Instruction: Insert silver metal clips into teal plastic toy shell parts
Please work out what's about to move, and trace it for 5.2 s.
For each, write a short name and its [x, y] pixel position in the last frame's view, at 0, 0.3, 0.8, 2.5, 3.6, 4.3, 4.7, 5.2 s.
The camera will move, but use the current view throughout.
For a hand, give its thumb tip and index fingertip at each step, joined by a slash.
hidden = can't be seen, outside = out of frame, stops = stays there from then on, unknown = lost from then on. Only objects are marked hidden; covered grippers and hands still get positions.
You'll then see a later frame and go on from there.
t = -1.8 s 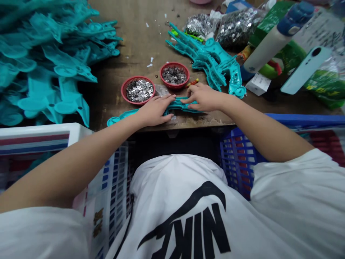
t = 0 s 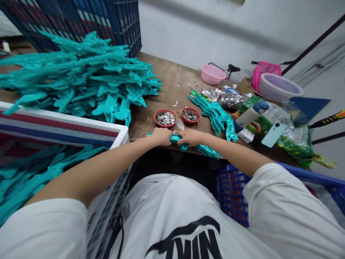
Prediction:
teal plastic shell part: [177, 140] [179, 139] [192, 108] [174, 92] stops
left hand: [170, 145]/[169, 139] [169, 144]/[172, 137] [161, 118]/[157, 116] [118, 69]/[109, 61] [166, 114]/[172, 117] [172, 152]/[182, 145] [171, 153]/[182, 146] [183, 123]/[183, 121]
right hand: [186, 144]/[178, 145] [190, 144]/[181, 144] [189, 160]/[177, 163] [198, 154]/[186, 146] [196, 143]/[196, 138] [192, 118]/[190, 119] [191, 119]/[189, 118] [195, 114]/[193, 114]

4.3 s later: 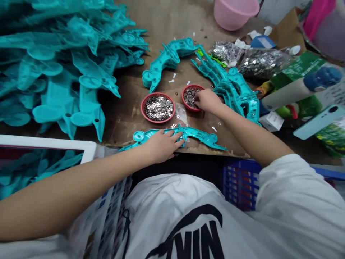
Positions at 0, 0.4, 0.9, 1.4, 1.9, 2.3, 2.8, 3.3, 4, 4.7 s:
left hand: [171, 154]/[184, 142] [171, 154]/[184, 142] [184, 117]/[184, 112] [162, 110]/[159, 105] [160, 110]/[157, 104] [160, 104]/[156, 103] [160, 99]/[159, 93] [186, 100]/[173, 100] [192, 133]/[193, 130] [169, 110]/[158, 103]
right hand: [197, 101]/[195, 101] [196, 102]/[194, 99] [202, 95]/[198, 93] [201, 107]/[201, 107] [200, 132]/[200, 132] [199, 134]/[198, 132] [202, 133]/[198, 133] [201, 134]/[200, 135] [197, 121]/[193, 116] [213, 123]/[205, 117]

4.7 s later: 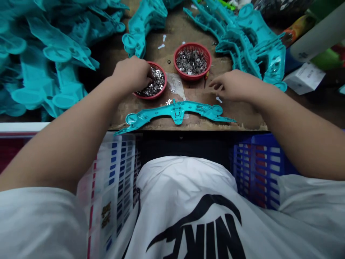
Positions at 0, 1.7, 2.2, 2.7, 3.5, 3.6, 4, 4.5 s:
right hand: [217, 93]/[208, 87] [195, 104]/[191, 105] [213, 95]/[207, 91] [209, 96]/[200, 97] [196, 85]/[187, 87] [197, 87]/[189, 91] [200, 91]/[191, 97] [200, 94]/[191, 100]

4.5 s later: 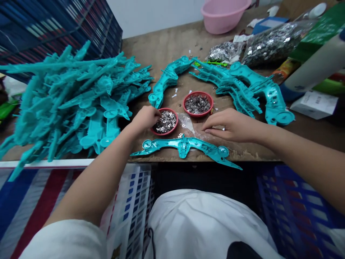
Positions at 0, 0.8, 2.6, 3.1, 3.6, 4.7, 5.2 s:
teal plastic shell part: [183, 146] [183, 146] [192, 146] [192, 144] [193, 141] stops
left hand: [157, 119]/[162, 119] [190, 120]/[192, 121] unknown
right hand: [206, 130]/[199, 135] [196, 122]/[187, 115] [203, 144]/[202, 147] [217, 115]/[211, 113] [204, 119]/[204, 120] [206, 138]/[203, 138] [207, 137]/[204, 139]

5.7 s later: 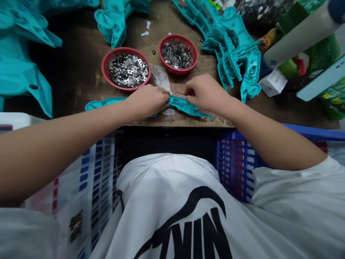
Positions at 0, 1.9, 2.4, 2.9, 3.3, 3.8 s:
teal plastic shell part: hidden [152, 102] [154, 103] [157, 106] [157, 106] [157, 112]
teal plastic shell part: hidden hidden hidden hidden [150, 89] [157, 104]
small red and yellow screwdriver: [184, 94] [199, 72] stops
right hand: [187, 96]/[183, 97] [185, 94]/[185, 95] [179, 102]/[177, 103] [176, 96]/[173, 95] [201, 84]/[188, 60] [169, 99]/[169, 95]

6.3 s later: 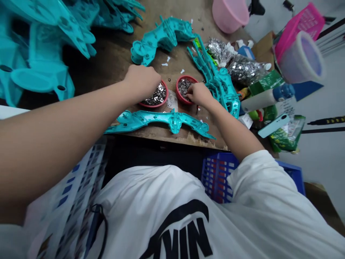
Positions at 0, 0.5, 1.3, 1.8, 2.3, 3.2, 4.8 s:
right hand: [188, 94]/[187, 95] [197, 93]/[197, 93] [196, 116]/[196, 113] [193, 123]/[197, 117] [193, 123]/[195, 119] [201, 112]/[184, 115] unknown

